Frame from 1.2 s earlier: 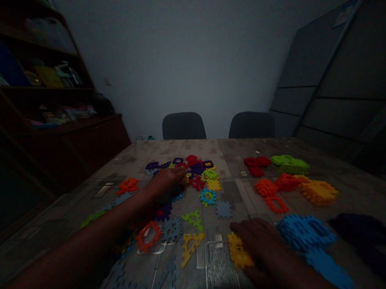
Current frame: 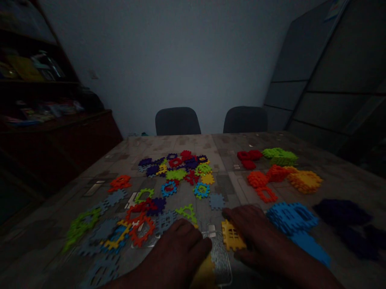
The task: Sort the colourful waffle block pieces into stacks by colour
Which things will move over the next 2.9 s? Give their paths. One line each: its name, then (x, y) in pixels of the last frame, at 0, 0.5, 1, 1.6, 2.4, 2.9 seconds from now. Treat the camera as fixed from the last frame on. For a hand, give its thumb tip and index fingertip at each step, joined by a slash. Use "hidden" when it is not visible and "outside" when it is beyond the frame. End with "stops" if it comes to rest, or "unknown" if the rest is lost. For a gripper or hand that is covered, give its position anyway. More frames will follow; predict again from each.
solid yellow square piece: (207, 178) (207, 178) (209, 177) (208, 176) (209, 174) (205, 268)
left hand: (207, 283)/(206, 255) (202, 180)/(204, 174) (211, 181)/(206, 174) (206, 181)/(202, 175) (208, 179)/(204, 173) outside/(203, 263)

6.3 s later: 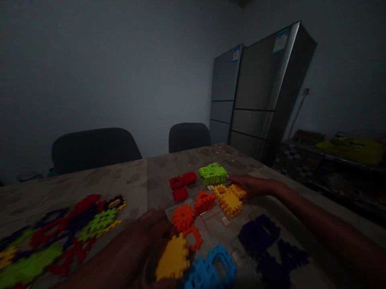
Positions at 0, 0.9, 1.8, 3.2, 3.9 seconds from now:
solid yellow square piece: (171, 265) (204, 220) (235, 200) (231, 203) hidden
solid yellow square piece: (173, 256) (205, 214) (236, 196) (231, 202) (231, 202)
left hand: (173, 273)/(175, 238) (208, 229)/(199, 212) (240, 206)/(226, 192) (163, 200)/(167, 201) (127, 242)/(134, 231)
right hand: (243, 202)/(224, 180) (242, 198)/(224, 176) (240, 199)/(226, 177) (238, 197)/(223, 186) (214, 194)/(216, 194)

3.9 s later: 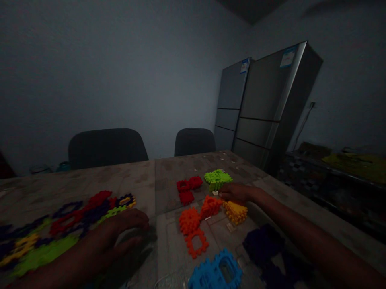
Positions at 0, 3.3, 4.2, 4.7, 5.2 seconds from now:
left hand: (139, 238)/(145, 228) outside unknown

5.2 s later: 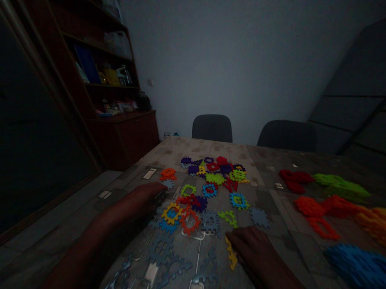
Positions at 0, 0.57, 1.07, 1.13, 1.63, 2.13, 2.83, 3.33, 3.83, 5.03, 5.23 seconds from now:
yellow triangle piece: (231, 252) (238, 257) (233, 257) (233, 256) hidden hidden (241, 258) stops
yellow square frame piece: (173, 213) (176, 213) (178, 213) (177, 213) (233, 258) (271, 267) (262, 260) (267, 262) (272, 261) stops
yellow four-pane window piece: (202, 170) (202, 170) (202, 170) (202, 170) (202, 170) (202, 170) (202, 170) (202, 170) hidden (207, 222) (207, 223)
yellow triangle piece: hidden hidden hidden hidden (242, 180) (242, 180) (242, 180) (242, 180) (242, 180) (241, 188) (240, 191)
right hand: (239, 251)/(225, 238) (249, 262)/(236, 248) (246, 266)/(234, 245) (246, 262)/(235, 240) (277, 230)/(266, 220) (290, 232)/(275, 224) (281, 284)/(262, 257) (275, 265)/(260, 252) (267, 228)/(257, 219) (242, 189)/(240, 189) (237, 191)/(238, 187)

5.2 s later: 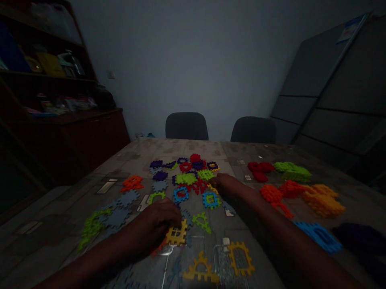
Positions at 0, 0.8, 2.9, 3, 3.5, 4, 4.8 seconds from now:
yellow triangle piece: (201, 270) (201, 270) (201, 270) (201, 270) (201, 270) (201, 270) (211, 282)
yellow square frame piece: (240, 258) (240, 258) (240, 258) (240, 258) (240, 258) (240, 258) (243, 271)
yellow triangle piece: (213, 189) (209, 255) hidden hidden hidden hidden (208, 273)
yellow open frame piece: (213, 168) (213, 168) (212, 172) (212, 173) (215, 179) (221, 188) (244, 267)
purple square frame piece: (212, 165) (212, 165) (212, 168) (213, 165) (210, 156) stops
left hand: (170, 223)/(180, 233) (183, 254)/(180, 265) (210, 276)/(206, 265) (209, 271)/(205, 264) (209, 274)/(207, 265) (208, 282)/(206, 266) (191, 277)/(203, 247)
right hand: (211, 189)/(211, 185) (216, 263)/(214, 248) (213, 174)/(214, 169) (214, 175)/(215, 170) (215, 179)/(216, 175) (225, 185)/(219, 178) (248, 253)/(229, 252)

